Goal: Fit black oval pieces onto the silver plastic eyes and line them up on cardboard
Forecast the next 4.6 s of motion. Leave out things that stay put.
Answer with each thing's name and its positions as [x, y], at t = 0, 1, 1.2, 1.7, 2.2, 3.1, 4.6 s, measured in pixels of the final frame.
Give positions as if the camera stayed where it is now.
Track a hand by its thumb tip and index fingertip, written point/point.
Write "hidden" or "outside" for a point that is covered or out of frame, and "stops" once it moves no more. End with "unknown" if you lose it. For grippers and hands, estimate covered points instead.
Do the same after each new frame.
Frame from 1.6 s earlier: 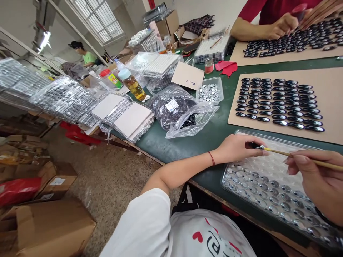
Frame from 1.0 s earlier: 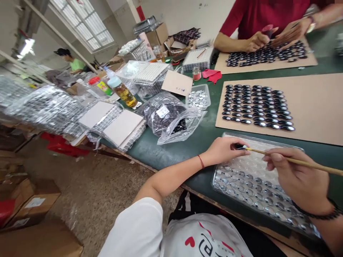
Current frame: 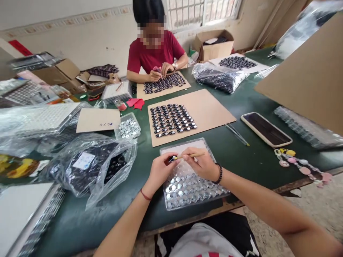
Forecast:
wooden picker stick: [190, 156] [191, 160] [190, 162] [187, 150] [193, 113] [188, 105] [193, 146]
black oval piece: [171, 159] [174, 161] [173, 161] [177, 164] [184, 121] hidden hidden
left hand: [179, 161]/[178, 156] [180, 163]/[181, 157] [179, 162]/[180, 158] [183, 167]/[184, 162] [173, 161]/[175, 155] [158, 151]/[162, 150] [172, 156]/[173, 157]
right hand: [184, 158]/[182, 161] [183, 161]/[182, 163] [182, 163]/[182, 167] [181, 155]/[183, 157] [184, 122]/[182, 121] [182, 104]/[180, 114] [187, 145]/[187, 151]

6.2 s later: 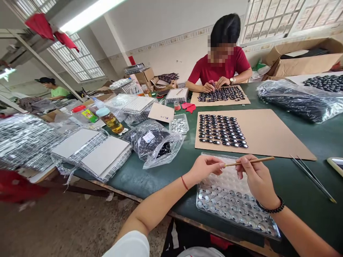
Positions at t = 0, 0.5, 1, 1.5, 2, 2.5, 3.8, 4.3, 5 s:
wooden picker stick: [249, 161] [239, 167] [237, 169] [236, 169] [235, 168] [235, 168] [258, 153] [253, 154] [246, 164]
black oval piece: hidden hidden hidden hidden hidden hidden [206, 150] [214, 162] [215, 164]
handful of black oval pieces: hidden hidden hidden hidden hidden hidden [205, 155] [211, 165] [210, 164]
silver plastic eye: [223, 168] [218, 175] [218, 177] [217, 178] [217, 176] [218, 175] [232, 157] [228, 153] [224, 160]
left hand: [226, 166]/[225, 166] [174, 143]/[175, 141] [176, 141]/[173, 138] [175, 143]/[170, 139] [177, 145]/[172, 144] [179, 146]/[176, 146] [209, 144]/[211, 148] [218, 155]/[220, 160] [225, 170]/[222, 166]
right hand: [243, 159]/[238, 164] [236, 165]/[231, 170] [233, 166]/[228, 173] [232, 167]/[227, 173] [233, 165]/[228, 171] [231, 165]/[228, 172] [256, 149]/[248, 154] [252, 150]/[245, 154] [244, 163]/[236, 163]

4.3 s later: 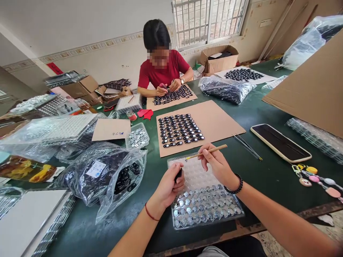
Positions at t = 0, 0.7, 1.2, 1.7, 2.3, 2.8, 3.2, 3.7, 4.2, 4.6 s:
wooden picker stick: [206, 152] [203, 165] [201, 171] [201, 174] [200, 175] [196, 164] [193, 165] [205, 163] [215, 144] [215, 126]
black oval piece: [178, 173] [181, 173] [182, 172] [181, 172] [181, 175] [181, 174] [179, 171] [190, 162] [200, 145] [208, 130]
handful of black oval pieces: [176, 178] [177, 175] [177, 176] [177, 175] [178, 178] [178, 178] [175, 173] [168, 170] [161, 168] [156, 166]
silver plastic eye: [186, 160] [185, 170] [186, 171] [185, 171] [187, 174] hidden hidden hidden hidden hidden
left hand: [180, 164]/[184, 168] [191, 175]/[188, 172] [190, 174]/[190, 168] [190, 174]/[190, 168] [191, 176]/[193, 173] [191, 175]/[192, 171] [190, 170]/[186, 171] [161, 152]/[162, 150] [145, 151]/[143, 149] [160, 153]/[159, 157]
right hand: [204, 149]/[201, 154] [201, 166]/[196, 167] [195, 172]/[193, 175] [195, 175]/[192, 178] [195, 173]/[195, 178] [186, 172]/[184, 171] [185, 170]/[182, 173] [191, 162]/[188, 163] [203, 145]/[201, 144] [211, 130]/[209, 129]

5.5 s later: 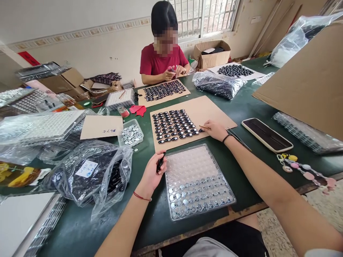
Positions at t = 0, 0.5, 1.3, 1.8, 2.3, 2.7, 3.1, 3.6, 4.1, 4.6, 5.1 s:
wooden picker stick: [208, 128] [210, 126] [180, 182] [185, 159] [191, 156] [187, 160] [187, 162] [188, 160] [192, 152] [202, 143] [198, 151]
handful of black oval pieces: [160, 164] [161, 163] hidden hidden [165, 167] [169, 168] [167, 167] [165, 165] [165, 168] [167, 169] [170, 171]
silver plastic eye: hidden hidden [170, 197] [166, 164] [179, 162] [177, 165] [175, 165] [173, 164] [173, 163] [180, 155] [178, 164]
left hand: [163, 156]/[165, 152] [164, 154]/[166, 153] [171, 157]/[173, 157] [165, 154]/[164, 161] [176, 162]/[177, 159] [177, 163]/[178, 167] [176, 162]/[177, 161] [171, 160]/[172, 166] [176, 162]/[179, 160] [154, 152]/[159, 156] [183, 167]/[183, 166]
right hand: [202, 128]/[203, 130] [203, 125]/[204, 127] [173, 184]/[174, 195] [180, 163]/[180, 165] [183, 159]/[187, 161] [181, 165]/[186, 165] [181, 164]/[184, 166] [182, 161]/[182, 164] [187, 151]/[187, 155] [198, 142]/[195, 145] [191, 151]/[189, 157]

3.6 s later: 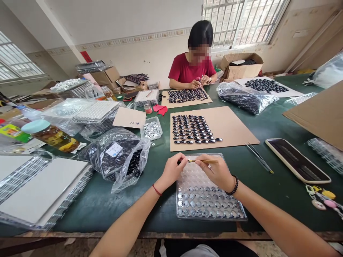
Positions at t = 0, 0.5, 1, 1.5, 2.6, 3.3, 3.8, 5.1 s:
wooden picker stick: [204, 161] [210, 154] [221, 148] [215, 155] [208, 169] [211, 148] [200, 152] [221, 130]
black oval piece: hidden hidden hidden [187, 166] [189, 165] [190, 166] [190, 164] [219, 132]
handful of black oval pieces: [180, 161] [180, 163] [182, 165] [183, 168] [184, 168] [185, 167] [185, 166] hidden
silver plastic eye: [189, 161] [190, 160] [197, 154] [195, 161] [194, 165] [193, 166] hidden hidden
left hand: [186, 158]/[186, 164] [192, 160]/[194, 160] [172, 147]/[175, 151] [197, 167]/[196, 166] [198, 168]/[198, 163] [197, 168]/[198, 165] [197, 167]/[197, 158] [195, 167]/[196, 160]
right hand: [198, 161]/[196, 164] [205, 152]/[203, 156] [218, 146]/[213, 149] [210, 153]/[205, 158] [200, 168]/[199, 171] [205, 150]/[206, 158] [195, 162]/[193, 156] [219, 131]/[219, 133]

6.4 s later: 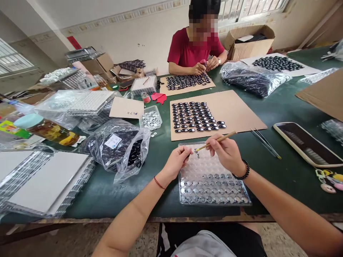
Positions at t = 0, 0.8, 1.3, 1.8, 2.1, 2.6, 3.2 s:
wooden picker stick: [216, 141] [219, 144] [222, 144] [221, 137] [216, 142] [218, 143] [210, 154]
left hand: [191, 147]/[192, 153] [197, 153]/[197, 149] [195, 151]/[198, 149] [180, 143]/[184, 142] [168, 134]/[171, 139] [197, 157]/[196, 152] [198, 156]/[197, 151]
right hand: [211, 140]/[207, 145] [217, 143]/[208, 146] [220, 143]/[212, 146] [223, 133]/[215, 139] [216, 138]/[210, 144] [216, 142]/[208, 146] [205, 154]/[199, 156]

